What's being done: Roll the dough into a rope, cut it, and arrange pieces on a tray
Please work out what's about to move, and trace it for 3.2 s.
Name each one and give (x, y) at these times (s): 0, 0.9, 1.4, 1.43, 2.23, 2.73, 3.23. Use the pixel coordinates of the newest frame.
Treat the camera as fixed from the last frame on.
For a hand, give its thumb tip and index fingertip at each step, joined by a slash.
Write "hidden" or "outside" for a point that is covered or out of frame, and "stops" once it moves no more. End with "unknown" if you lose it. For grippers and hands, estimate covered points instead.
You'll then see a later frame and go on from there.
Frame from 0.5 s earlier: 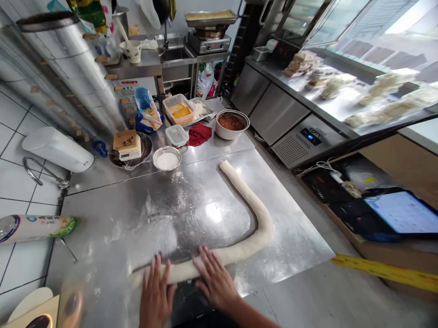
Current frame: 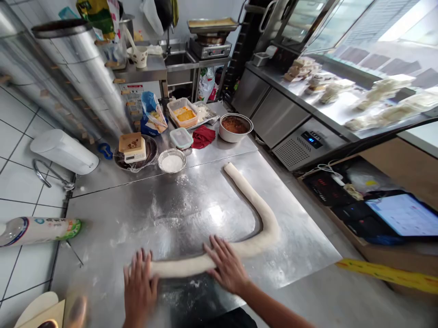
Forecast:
long dough rope: (245, 248) (245, 246) (244, 249) (243, 244) (237, 251) (228, 242) (227, 240)
left hand: (153, 269)/(147, 252) (175, 256)/(174, 239) (180, 256)/(177, 238) (176, 243)/(171, 226) (150, 292)/(147, 277) (153, 236)/(149, 220) (127, 236)/(121, 222)
right hand: (209, 267)/(206, 243) (203, 254)/(201, 235) (201, 259)/(200, 236) (198, 245)/(199, 224) (204, 281)/(198, 258) (164, 239)/(166, 220) (166, 235)/(167, 217)

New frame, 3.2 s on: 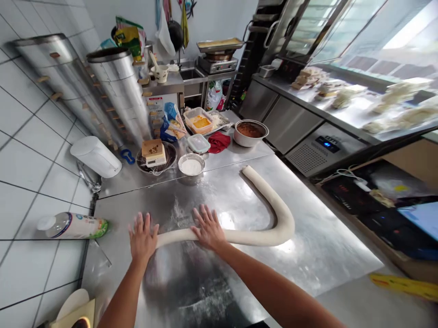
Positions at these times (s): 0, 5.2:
long dough rope: (259, 238) (249, 248)
left hand: (157, 234)/(150, 220) (140, 318)/(149, 296)
right hand: (194, 234)/(194, 216) (166, 317)/(166, 293)

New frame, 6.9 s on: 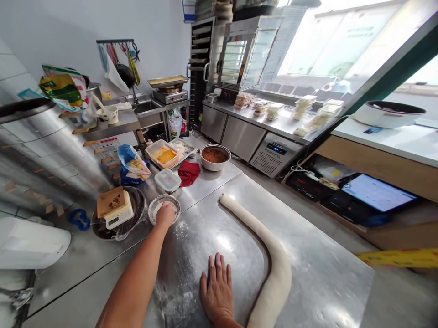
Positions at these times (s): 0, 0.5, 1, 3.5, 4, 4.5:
long dough rope: (277, 287) (277, 287) (277, 287) (262, 326) (258, 306) (260, 301)
left hand: (174, 211)/(173, 207) (143, 244)/(144, 244) (102, 320)/(108, 321) outside outside outside

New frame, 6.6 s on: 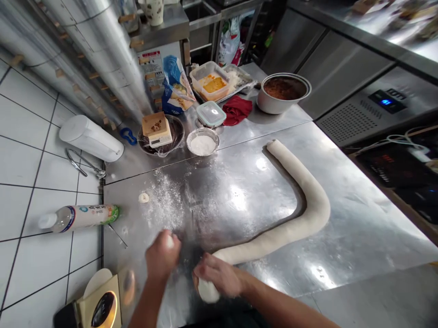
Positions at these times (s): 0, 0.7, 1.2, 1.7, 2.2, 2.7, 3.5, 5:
long dough rope: (294, 230) (294, 226) (300, 230) (308, 229) (307, 222) (308, 223) (316, 229) (309, 224)
small dough piece: (169, 241) (152, 192) (158, 196) stops
small dough piece: hidden hidden hidden (202, 253) (157, 198) (167, 193) stops
small dough piece: hidden hidden hidden hidden hidden hidden (215, 246) (173, 190)
left hand: (168, 237)/(168, 240) (154, 200)/(150, 189) (199, 254)/(197, 241) (206, 246)/(207, 248) (160, 201)/(158, 192) (183, 224)/(180, 211) (220, 244)/(221, 240) (176, 203)/(172, 193)
right hand: (198, 262)/(198, 282) (205, 235)/(197, 257) (201, 236)/(200, 257) unknown

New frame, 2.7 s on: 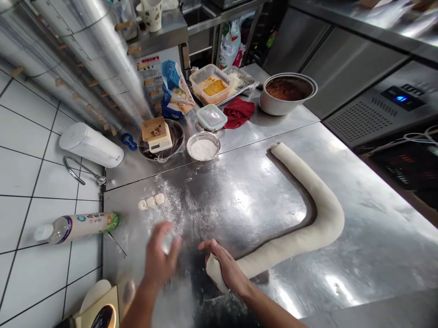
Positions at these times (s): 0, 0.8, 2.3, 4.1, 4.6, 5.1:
long dough rope: (316, 236) (326, 243) (317, 237) (341, 251) (341, 251) (318, 245)
small dough piece: hidden (214, 262) (169, 198) stops
left hand: (180, 236)/(177, 222) (219, 259)/(220, 254) (173, 213)/(170, 202) unknown

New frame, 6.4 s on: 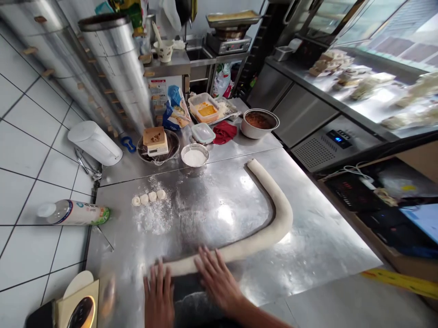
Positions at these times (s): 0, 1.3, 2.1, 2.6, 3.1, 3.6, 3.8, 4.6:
long dough rope: (268, 236) (262, 243) (263, 237) (264, 236) (267, 230) (268, 229) stops
small dough piece: hidden hidden hidden (176, 263) (152, 229) (136, 208) stops
left hand: (171, 280)/(173, 261) (162, 312)/(167, 293) (180, 263)/(179, 253) (181, 255)/(182, 252) unknown
right hand: (204, 275)/(194, 256) (198, 305)/(183, 284) (177, 256)/(175, 261) (176, 259)/(172, 263) (187, 242)/(184, 270) (189, 234)/(181, 251) unknown

